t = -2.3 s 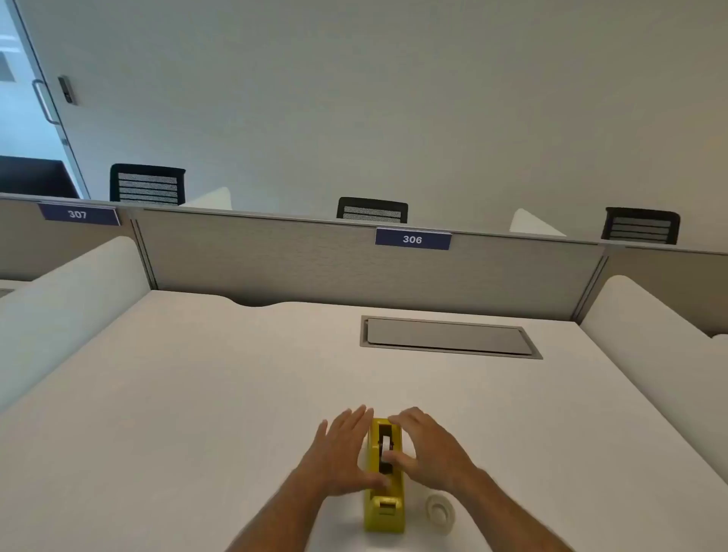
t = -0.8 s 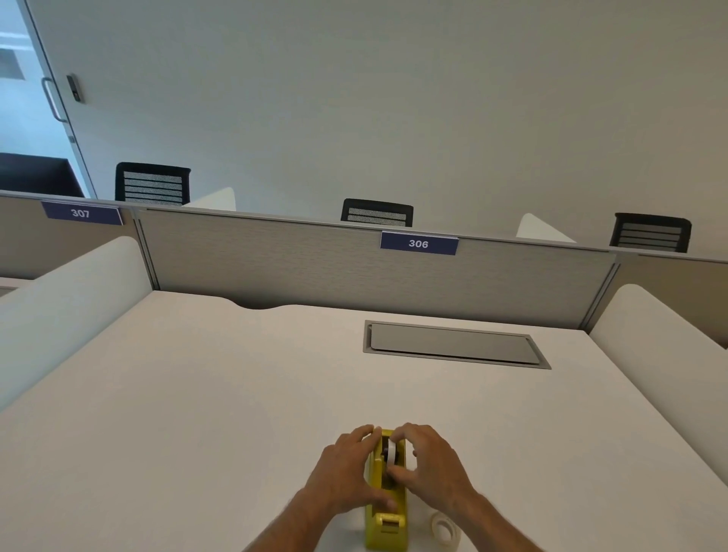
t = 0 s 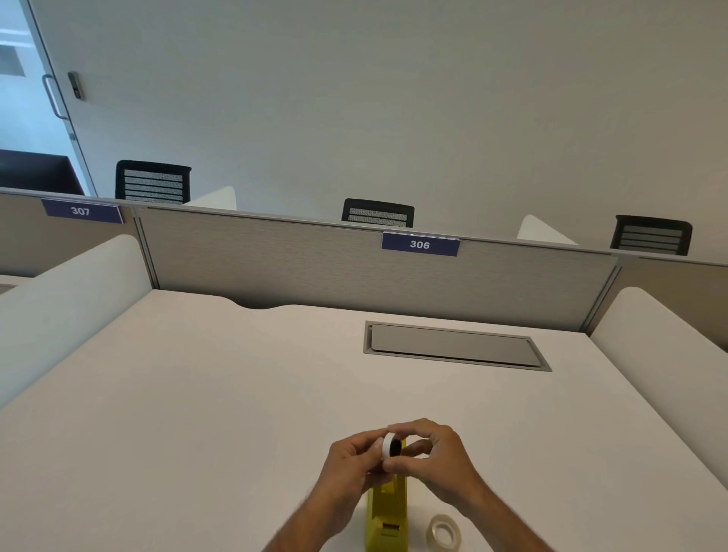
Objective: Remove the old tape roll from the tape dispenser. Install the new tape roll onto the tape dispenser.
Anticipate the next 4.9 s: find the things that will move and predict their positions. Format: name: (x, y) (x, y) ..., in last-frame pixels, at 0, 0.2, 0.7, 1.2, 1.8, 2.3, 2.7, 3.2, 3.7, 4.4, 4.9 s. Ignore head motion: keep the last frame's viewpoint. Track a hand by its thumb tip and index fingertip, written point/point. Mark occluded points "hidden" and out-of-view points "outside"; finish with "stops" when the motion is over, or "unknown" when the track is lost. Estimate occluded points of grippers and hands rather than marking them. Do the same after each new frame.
thin white tape roll: (390, 446) (393, 452) (396, 457) (399, 459) (431, 474) (435, 488) stops
full clear tape roll: (444, 534) (444, 534) (444, 534) (444, 534) (444, 534) (444, 534) (443, 534) (425, 474) (413, 448) (402, 448) (398, 452)
black tape spindle: (396, 447) (397, 453) (397, 458) (389, 456) (382, 450) (383, 456) (385, 455) (392, 454) (404, 449) (398, 450) hidden
left hand: (383, 443)/(398, 434) (387, 445)/(401, 442) (393, 447)/(406, 449) (387, 448)/(397, 440) (377, 453)/(378, 439) (379, 460)/(378, 444) (381, 460)/(381, 445) (390, 457)/(391, 443) (399, 450)/(401, 438) (395, 449)/(402, 434) (389, 451)/(401, 439)
right hand: (385, 464)/(386, 434) (392, 459)/(390, 435) (393, 461)/(391, 444) (398, 459)/(395, 445) (441, 472)/(434, 465) (434, 474)/(440, 471) outside/(429, 506) (417, 491)/(419, 459) (406, 464)/(410, 432) (398, 467)/(400, 432) (393, 479)/(393, 437)

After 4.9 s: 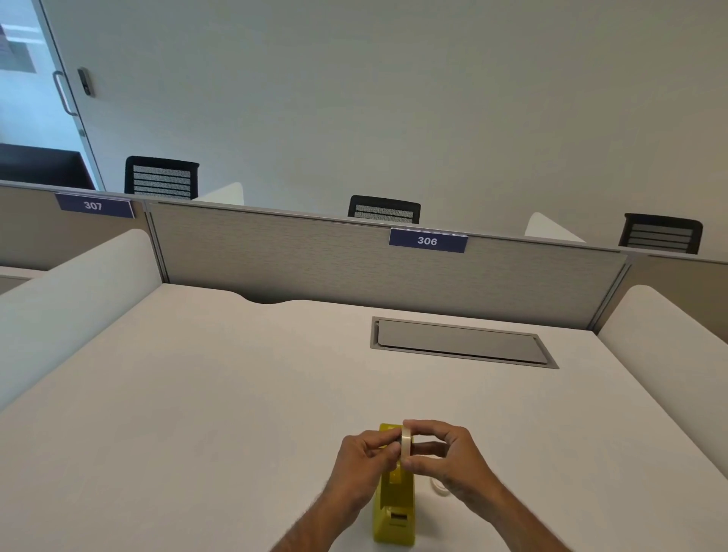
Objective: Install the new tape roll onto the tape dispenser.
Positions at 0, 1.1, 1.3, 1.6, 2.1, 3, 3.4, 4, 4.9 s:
full clear tape roll: (406, 444) (400, 451) (398, 450) (399, 453) stops
left hand: (397, 443)/(409, 431) (404, 498)/(383, 422) (405, 500)/(382, 423) (404, 501)/(382, 422) (399, 485)/(387, 427) (400, 465)/(394, 433) (401, 467)/(394, 435) stops
right hand: (401, 470)/(401, 429) (395, 472)/(394, 433) (395, 468)/(394, 431) (394, 469)/(392, 431) (393, 467)/(390, 440) (394, 451)/(389, 446) (392, 456)/(388, 446) (392, 451)/(389, 442) (396, 448)/(392, 447)

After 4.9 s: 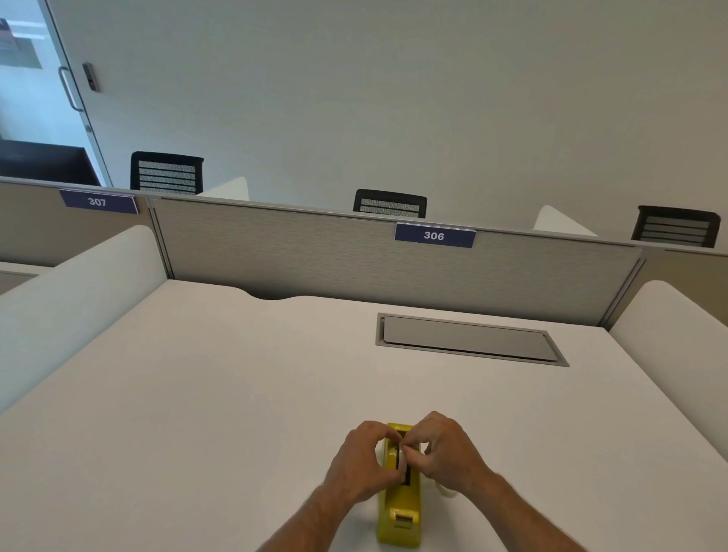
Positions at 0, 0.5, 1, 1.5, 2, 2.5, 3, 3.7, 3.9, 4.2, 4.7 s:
right hand: (402, 449)/(397, 447) (402, 455)/(398, 450) (403, 450)/(398, 449) (399, 469)/(397, 446) (401, 459)/(397, 450) (400, 470)/(398, 446) (402, 457)/(397, 449) (401, 465)/(397, 444) (403, 462)/(397, 446) (401, 458)/(395, 444) (401, 455)/(395, 445)

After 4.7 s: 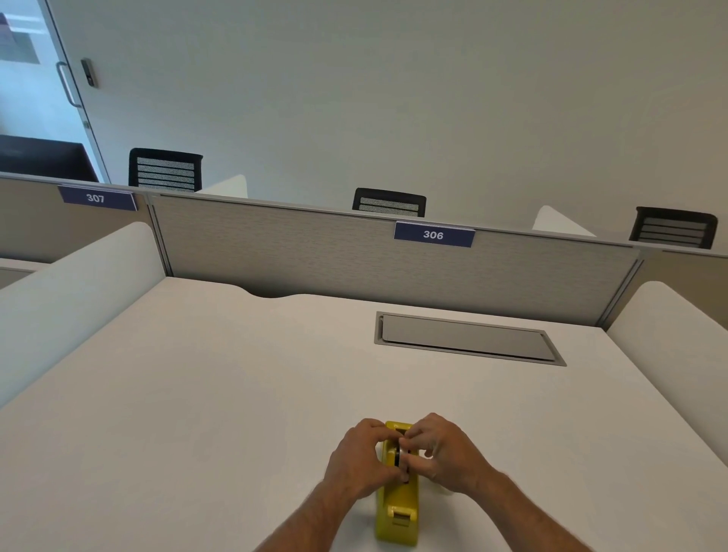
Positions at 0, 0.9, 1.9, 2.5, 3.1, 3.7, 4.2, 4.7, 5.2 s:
left hand: (413, 476)/(402, 433) (411, 475)/(403, 433) (412, 475)/(402, 433) (410, 475)/(401, 433) (408, 471)/(401, 432) (411, 472)/(401, 431) (409, 474)/(402, 431) (407, 489)/(397, 425) (393, 495)/(393, 424)
right hand: (399, 453)/(393, 443) (402, 467)/(405, 464) (402, 462)/(403, 455) (404, 461)/(404, 458) (402, 471)/(408, 469) (405, 467)/(402, 452) (407, 468)/(411, 469) (406, 465)/(412, 462) (404, 494)/(409, 487)

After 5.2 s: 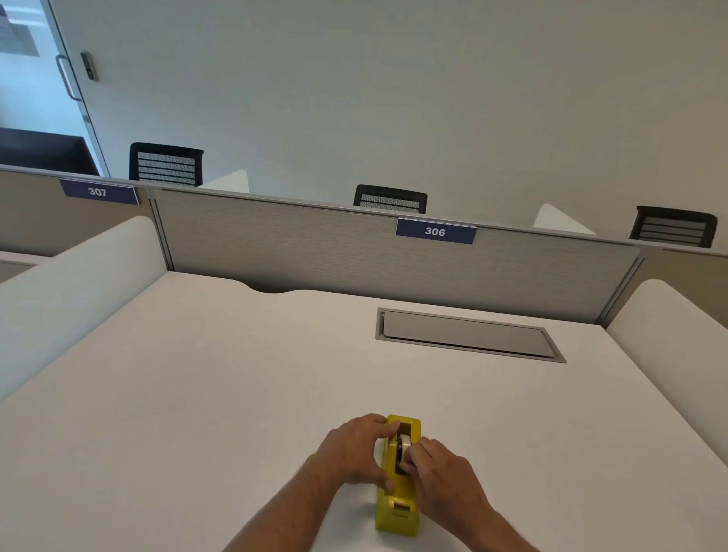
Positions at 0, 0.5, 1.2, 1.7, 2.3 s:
right hand: (405, 486)/(411, 479) (403, 511)/(409, 501) (402, 525)/(407, 517) (403, 504)/(406, 515) (402, 506)/(406, 512)

